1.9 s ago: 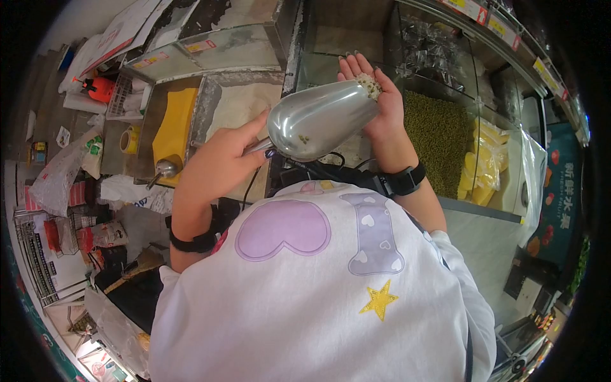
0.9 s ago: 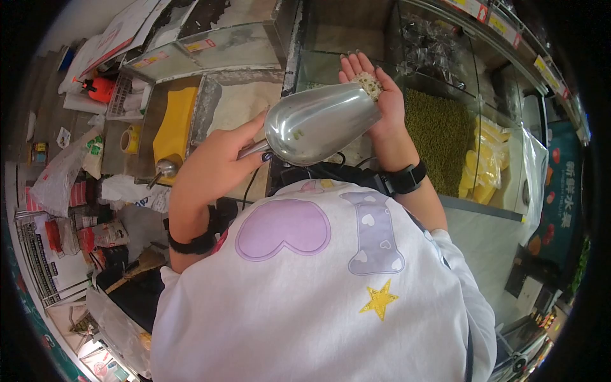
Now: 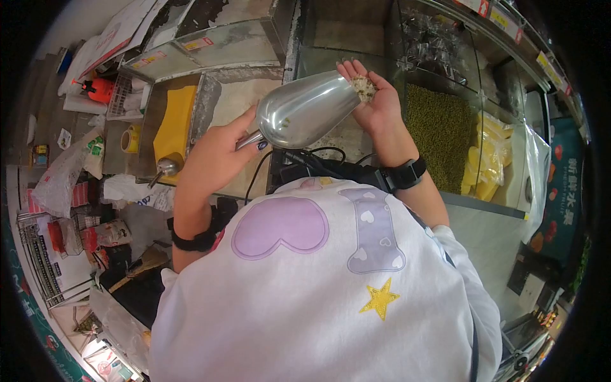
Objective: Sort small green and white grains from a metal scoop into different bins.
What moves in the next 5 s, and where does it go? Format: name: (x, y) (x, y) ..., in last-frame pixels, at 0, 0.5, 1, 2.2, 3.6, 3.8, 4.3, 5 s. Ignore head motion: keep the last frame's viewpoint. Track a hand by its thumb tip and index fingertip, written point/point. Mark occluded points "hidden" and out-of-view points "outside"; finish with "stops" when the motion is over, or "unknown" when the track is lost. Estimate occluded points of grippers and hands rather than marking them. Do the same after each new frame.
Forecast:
metal scoop: (304, 111) (317, 103) (318, 99) (321, 100) (325, 101) (326, 101) (328, 103) (315, 92)
handful of green and white grains: (364, 89) (372, 80) (375, 82) hidden hidden hidden hidden (378, 91)
left hand: (252, 148)/(257, 104) (263, 141)/(265, 96) (267, 136)/(266, 93) (270, 139)/(271, 93) (271, 138)/(275, 91) (272, 138)/(276, 90) (277, 140)/(283, 96) (271, 140)/(273, 99)
right hand: (372, 73)/(352, 61) (375, 65)/(346, 51) (373, 64)/(345, 50) (373, 62)/(348, 47) (377, 64)/(351, 46) (377, 63)/(351, 47) (378, 71)/(355, 55) (387, 67)/(379, 54)

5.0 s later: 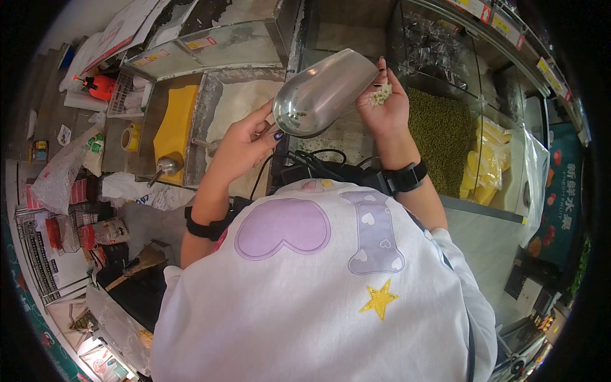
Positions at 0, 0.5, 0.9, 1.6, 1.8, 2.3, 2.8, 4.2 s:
metal scoop: (319, 95) (318, 104) (320, 103) (324, 101) (326, 101) (328, 103) (329, 104) (313, 100)

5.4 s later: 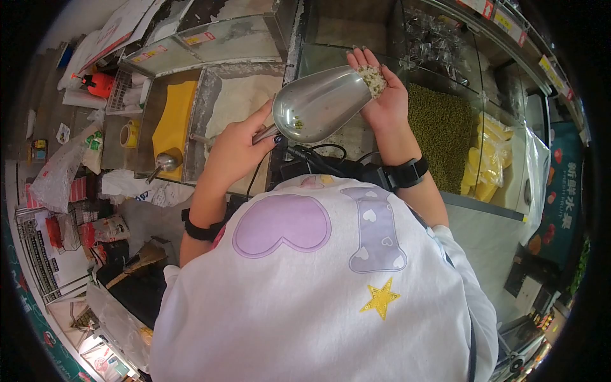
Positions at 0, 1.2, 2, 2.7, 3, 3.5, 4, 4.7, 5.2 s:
metal scoop: (317, 104) (310, 106) (310, 93) (314, 103) (312, 103) (312, 105) (317, 101) (323, 89) (306, 99)
left hand: (273, 142)/(272, 99) (262, 144)/(264, 101) (259, 139)/(259, 93) (267, 142)/(267, 96) (265, 142)/(266, 97) (266, 142)/(268, 98) (271, 138)/(274, 92) (280, 127)/(284, 84) (267, 130)/(269, 92)
right hand: (384, 66)/(365, 49) (382, 68)/(364, 52) (392, 70)/(384, 61) (395, 65)/(376, 40) (388, 65)/(372, 46) (388, 68)/(369, 47) (391, 66)/(374, 44) (397, 72)/(382, 51) (399, 73)/(382, 53)

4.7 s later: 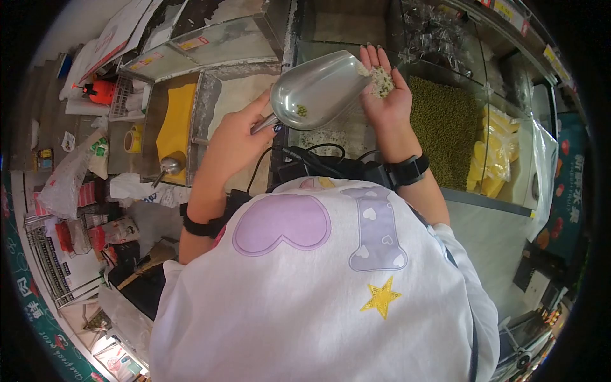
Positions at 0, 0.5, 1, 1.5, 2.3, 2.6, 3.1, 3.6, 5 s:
metal scoop: (315, 91) (299, 102) (288, 104) (290, 90) (414, 101) (391, 69) (302, 92) (313, 95) (315, 82)
left hand: (273, 133)/(275, 88) (260, 136)/(262, 97) (253, 139)/(255, 102) (251, 132)/(249, 94) (370, 87)/(389, 61) (325, 72)/(346, 30) (248, 134)/(249, 88) (268, 138)/(264, 93) (279, 128)/(271, 83)
right hand: (394, 68)/(377, 46) (396, 69)/(378, 48) (393, 69)/(376, 49) (392, 69)/(375, 50) (402, 78)/(386, 66) (403, 70)/(388, 53) (394, 62)/(378, 38) unknown

